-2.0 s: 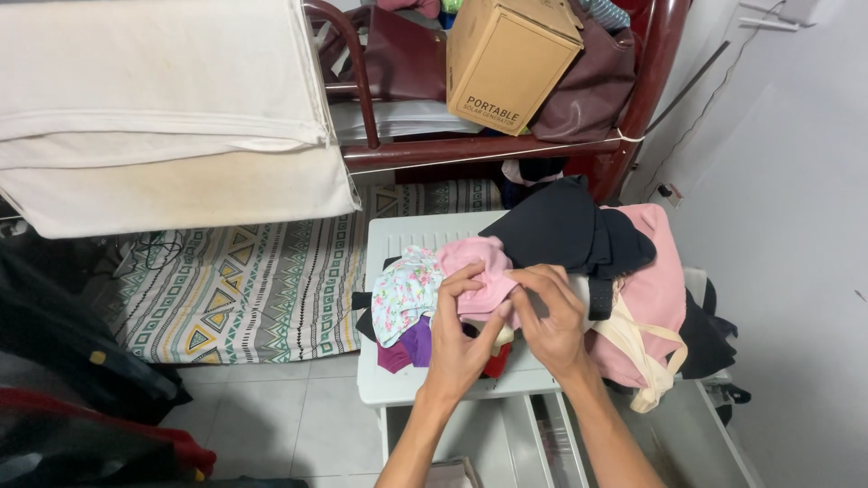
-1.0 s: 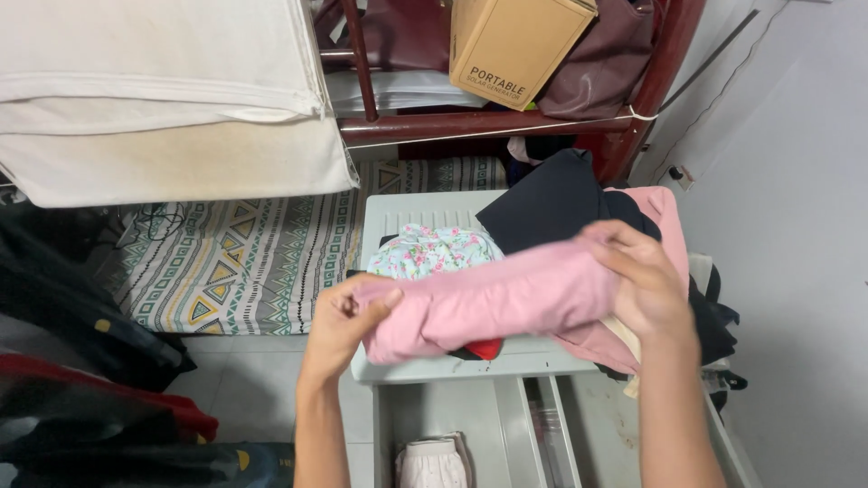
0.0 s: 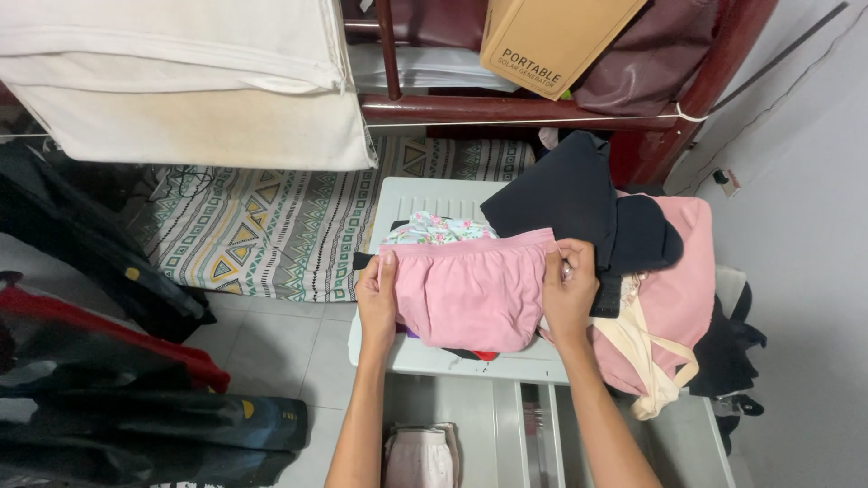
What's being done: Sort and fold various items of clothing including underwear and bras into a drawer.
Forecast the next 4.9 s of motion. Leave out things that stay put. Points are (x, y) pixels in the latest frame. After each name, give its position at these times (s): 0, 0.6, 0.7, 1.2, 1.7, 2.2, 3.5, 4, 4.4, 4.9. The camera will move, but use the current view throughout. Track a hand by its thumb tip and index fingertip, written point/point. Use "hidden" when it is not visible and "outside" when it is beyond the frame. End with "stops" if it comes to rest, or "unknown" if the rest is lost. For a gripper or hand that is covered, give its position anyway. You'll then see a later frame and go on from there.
pink underwear: (469, 290) (467, 288) (471, 296) (483, 294) (477, 292) (472, 299) (442, 295) (448, 297) stops
right hand: (549, 248)/(554, 249) (556, 250)/(551, 244) (556, 260)/(549, 253) (572, 243)/(570, 243) (556, 242)/(549, 241) (557, 287)/(552, 253) (432, 287)/(446, 242) (545, 247)/(535, 214) (517, 265)/(507, 236) (517, 267)/(505, 238)

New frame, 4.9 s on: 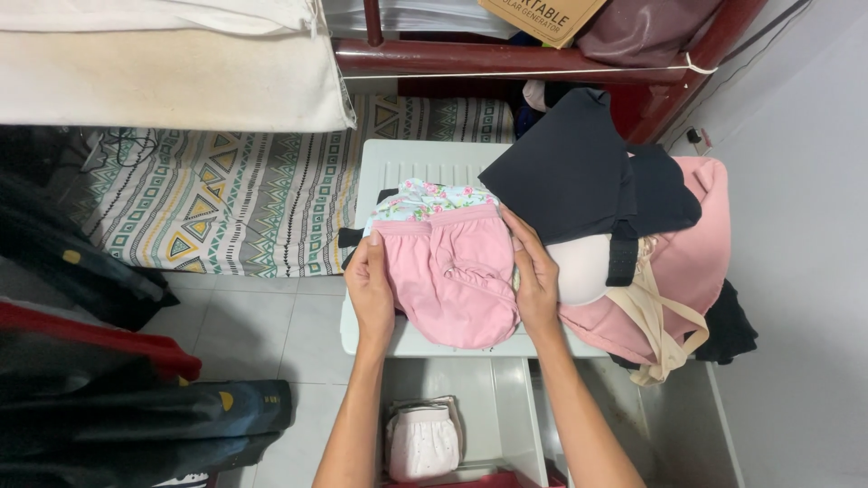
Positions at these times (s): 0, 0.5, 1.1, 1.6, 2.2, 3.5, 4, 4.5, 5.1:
pink underwear: (446, 277) (468, 273) (486, 277) (478, 270) (478, 271) (486, 245) (485, 246) (460, 254) (459, 279)
left hand: (373, 239)/(397, 246) (431, 222)/(426, 229) (502, 221)/(480, 225) (453, 238)/(425, 208) (451, 239)/(431, 215) (411, 246)/(432, 234) (412, 245)/(440, 233) (419, 261)/(430, 259) (429, 264)/(450, 248)
right hand: (518, 244)/(505, 213) (516, 243)/(504, 212) (518, 245)/(507, 215) (497, 256)/(513, 210) (497, 255)/(506, 214) (549, 225)/(531, 208) (550, 224)/(534, 205) (494, 248)/(509, 199) (471, 263)/(467, 226)

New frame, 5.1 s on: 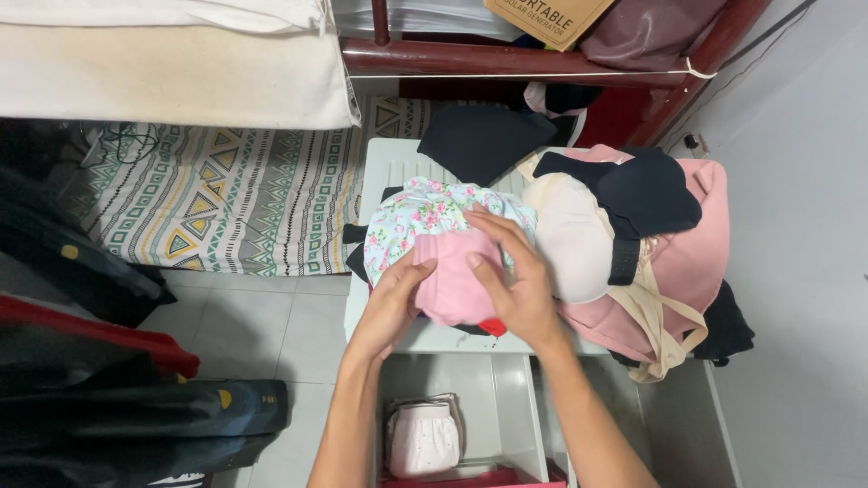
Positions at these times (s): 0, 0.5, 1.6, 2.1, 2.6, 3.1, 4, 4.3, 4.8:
pink underwear: (456, 277) (463, 306) (469, 262) (440, 410) (434, 440) (429, 441) (422, 444) stops
light blue floral underwear: (434, 217) (434, 217) (434, 217) (434, 217) (434, 217) (434, 217) (434, 217) (431, 236) (418, 235)
left hand: (426, 262)/(447, 246) (439, 249)/(454, 247) (458, 257)/(429, 244) (439, 395)/(443, 356) (417, 423)/(422, 408) (417, 403)/(421, 399) (447, 340)/(443, 324) (411, 281)/(405, 248) (369, 253)/(362, 231)
right hand: (469, 261)/(464, 224) (466, 276)/(465, 264) (499, 243)/(490, 245) (476, 392)/(465, 385) (455, 418)/(453, 416) (445, 422)/(459, 417) (481, 346)/(473, 339) (481, 283)/(473, 263) (483, 254)/(490, 248)

